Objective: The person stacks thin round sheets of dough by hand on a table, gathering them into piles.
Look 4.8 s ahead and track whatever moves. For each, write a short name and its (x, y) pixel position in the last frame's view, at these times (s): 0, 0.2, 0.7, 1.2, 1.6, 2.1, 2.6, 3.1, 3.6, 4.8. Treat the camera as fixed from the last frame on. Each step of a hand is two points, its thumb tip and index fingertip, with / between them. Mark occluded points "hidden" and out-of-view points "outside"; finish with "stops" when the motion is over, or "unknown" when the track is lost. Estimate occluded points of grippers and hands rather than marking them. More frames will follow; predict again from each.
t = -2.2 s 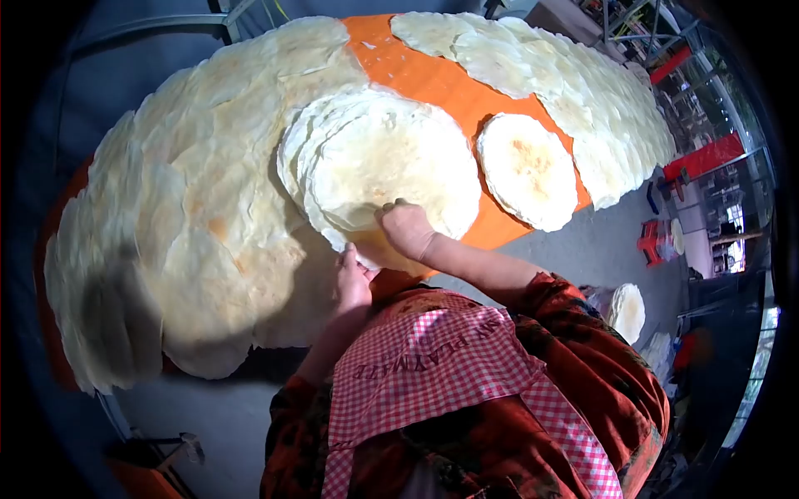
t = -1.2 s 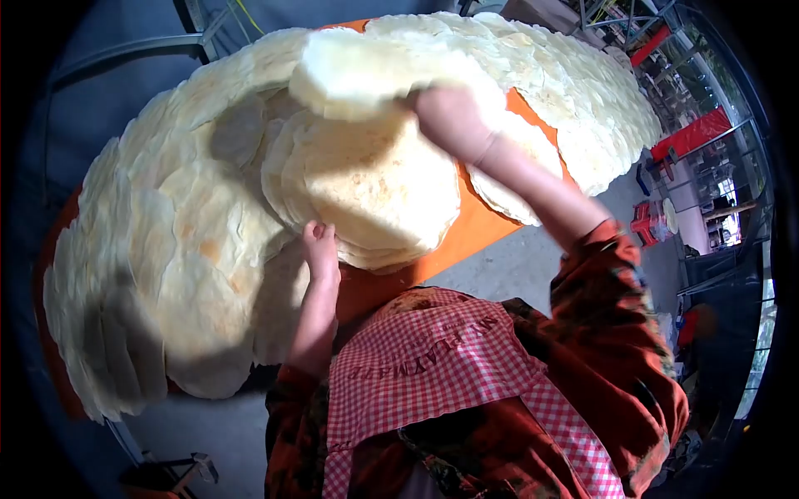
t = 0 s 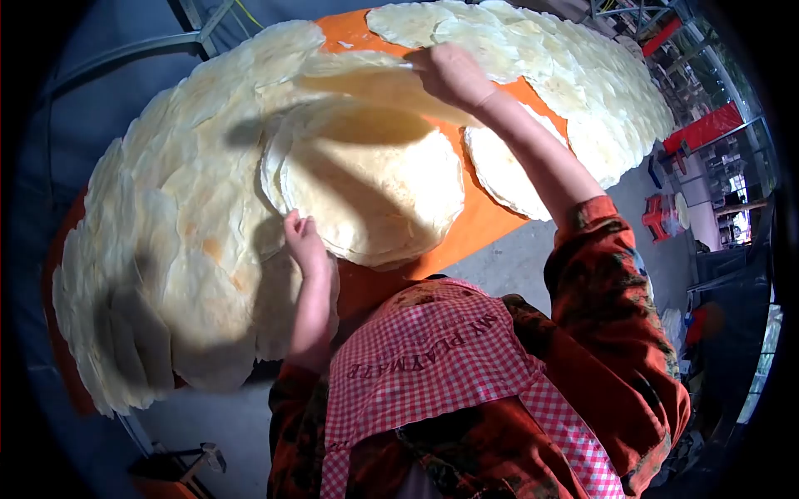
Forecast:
stack of thin round dough sheets: (381, 82) (369, 107) (380, 143) (375, 161) (371, 147) (369, 60) (370, 155) (372, 153) (379, 165) (372, 126)
left hand: (310, 219)/(299, 211) (307, 214)/(295, 207) (306, 205)/(296, 210) (330, 221)/(329, 214) (341, 219)/(338, 212) (330, 241)/(317, 236) (342, 243)/(336, 243) (329, 220)/(337, 216) (310, 224)/(339, 209) (265, 208)/(280, 196)
right hand: (425, 68)/(411, 64) (399, 151)/(379, 143) (392, 199)/(375, 188) (369, 232)/(365, 206) (363, 205)/(371, 198) (384, 111)/(386, 112) (380, 217)/(374, 209) (378, 210)/(380, 204) (401, 234)/(391, 224) (413, 102)/(408, 96)

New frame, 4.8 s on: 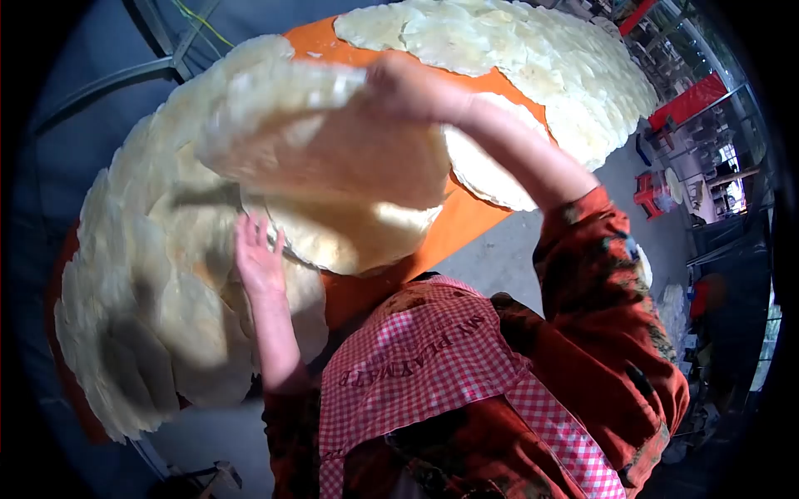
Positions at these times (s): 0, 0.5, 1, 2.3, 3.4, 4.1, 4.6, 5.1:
stack of thin round dough sheets: (327, 137) (359, 191) (411, 181) (611, 123) (570, 143) (591, 128) stops
left hand: (240, 228)/(256, 214) (312, 235)/(303, 229) (320, 234)/(307, 227) (487, 149)/(480, 143) (482, 196)/(474, 189) (494, 219)/(489, 217) (431, 235)/(415, 234) (442, 215)/(442, 209)
right hand: (365, 108)/(361, 102) (421, 150)/(407, 154) (438, 182)/(436, 190) (583, 129)/(582, 116) (549, 171)/(547, 164) (521, 151)/(528, 125) (495, 198)/(484, 172) (480, 214)/(461, 187)

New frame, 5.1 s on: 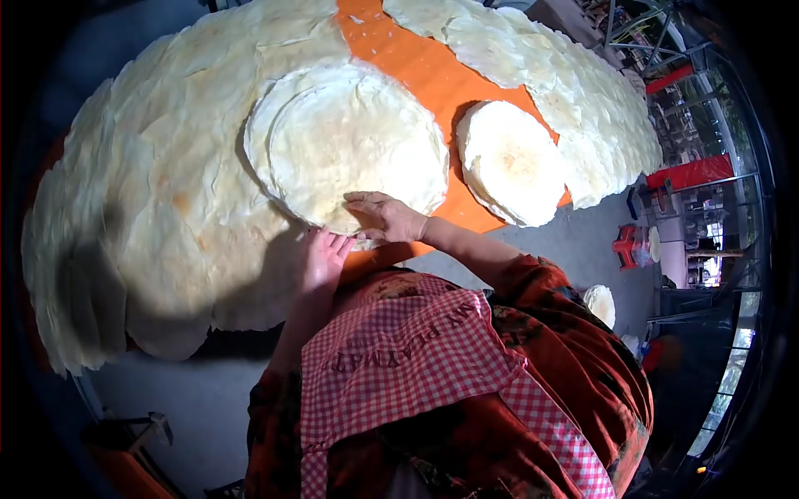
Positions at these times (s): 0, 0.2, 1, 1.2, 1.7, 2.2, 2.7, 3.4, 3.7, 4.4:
stack of thin round dough sheets: (352, 155) (352, 155) (348, 154) (365, 83) (345, 159) (356, 156) (358, 129) (363, 156) (367, 152) (347, 41)
left hand: (321, 230)/(328, 223) (321, 224)/(334, 218) (333, 227)/(318, 216) (328, 224)/(318, 215) (350, 244)/(333, 217) (361, 239)/(347, 213) (353, 226)/(336, 216) (352, 229)/(344, 212) stops
right hand: (362, 239)/(350, 204) (352, 237)/(345, 198) (351, 221)/(348, 202) (394, 53)/(395, 54) (366, 231)/(343, 205) (393, 234)/(375, 196) (392, 150)/(389, 150) (405, 217)/(389, 201) (404, 226)/(389, 198) (426, 47)/(419, 46)

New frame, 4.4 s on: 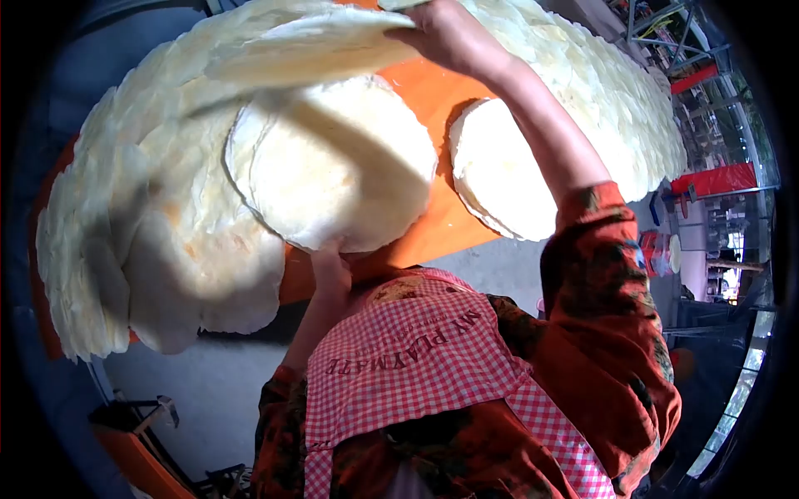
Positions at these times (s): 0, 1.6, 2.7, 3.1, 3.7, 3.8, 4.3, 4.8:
stack of thin round dough sheets: (312, 47) outside (300, 151) (313, 161) (355, 192) (356, 191) (358, 191) (362, 187)
left hand: (341, 237)/(335, 222) (263, 252)/(249, 251) (257, 250)/(268, 236) (242, 234)/(244, 211) (289, 237)/(287, 231) (293, 236)/(293, 231) (295, 237)/(300, 229) (281, 210)/(285, 201)
right hand: (396, 46)/(390, 45) outside (311, 203)/(313, 199) (397, 118)/(413, 123) (434, 168)/(420, 165) (426, 192)/(419, 188) (421, 202)/(424, 191) (420, 211)/(425, 199)

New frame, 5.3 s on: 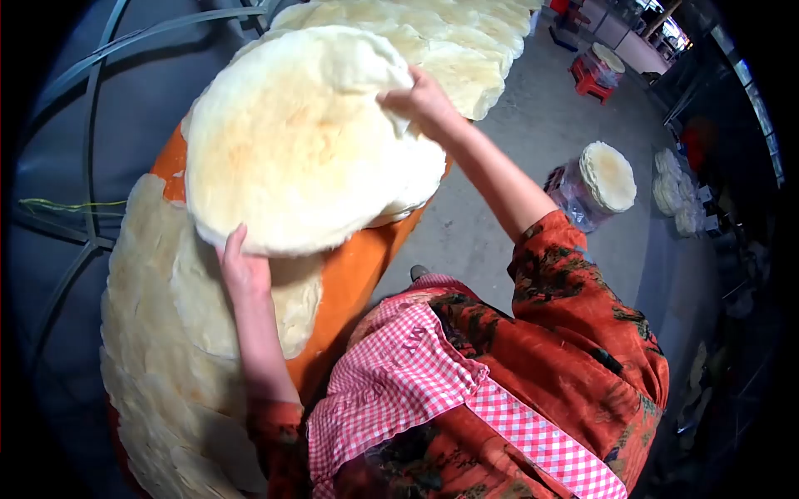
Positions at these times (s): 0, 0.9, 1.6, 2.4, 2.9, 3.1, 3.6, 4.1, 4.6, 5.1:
stack of thin round dough sheets: (306, 140) (365, 154) (358, 146) (368, 144) (376, 141) (373, 148) (356, 155) (336, 175) stops
thin round dough sheet: (243, 299) (243, 299) (243, 299) (243, 299) (243, 299) (243, 299) (243, 299) (243, 299) (243, 299) (242, 283)
left hand: (244, 227)/(225, 209) (321, 201)/(317, 200) (325, 202)/(316, 202) (319, 185)/(322, 192) (325, 184)/(325, 181) (339, 205)/(333, 200) (363, 210)/(346, 193) (265, 365)/(259, 366) (241, 365)/(236, 364) (228, 349)/(229, 344)
right hand: (381, 96)/(380, 77) (404, 121)/(405, 101) (340, 200)/(337, 180) (334, 202)/(339, 183) (460, 142)/(438, 146) (431, 151)/(432, 151) (406, 150)/(408, 125) (287, 327)/(268, 320) (274, 350)/(250, 334) (247, 354)/(233, 324)

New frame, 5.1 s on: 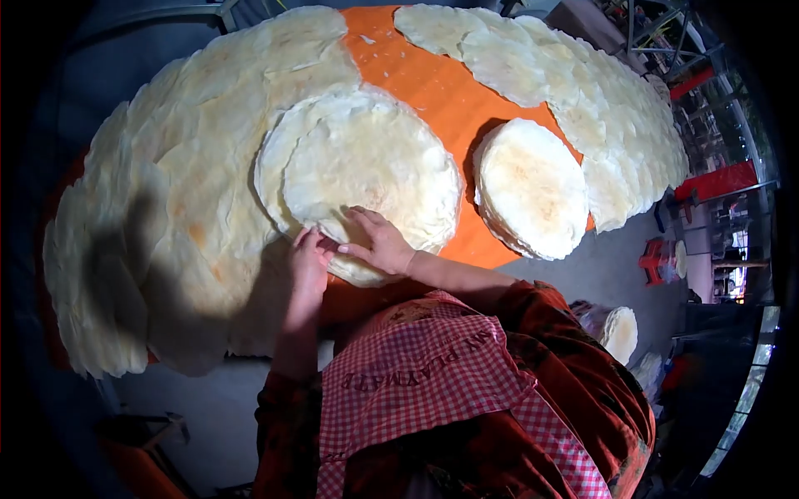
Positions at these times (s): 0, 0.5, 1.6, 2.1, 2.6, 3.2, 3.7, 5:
thin round dough sheet: (370, 181) (371, 176) (370, 166) (373, 132) outside (379, 148) (374, 177) (362, 142)
left hand: (314, 226)/(319, 222) (325, 232)/(319, 220) (338, 242)/(321, 228) (341, 245)/(326, 231) (341, 244)/(322, 229) (341, 241)/(319, 226) (343, 249)/(331, 232) (268, 196)/(261, 185)
right hand: (344, 250)/(350, 210) (338, 240)/(346, 211) (362, 201)/(357, 185) (374, 180)/(352, 171) outside (403, 105)/(382, 83) (355, 249)/(352, 230) (367, 197)/(362, 186)

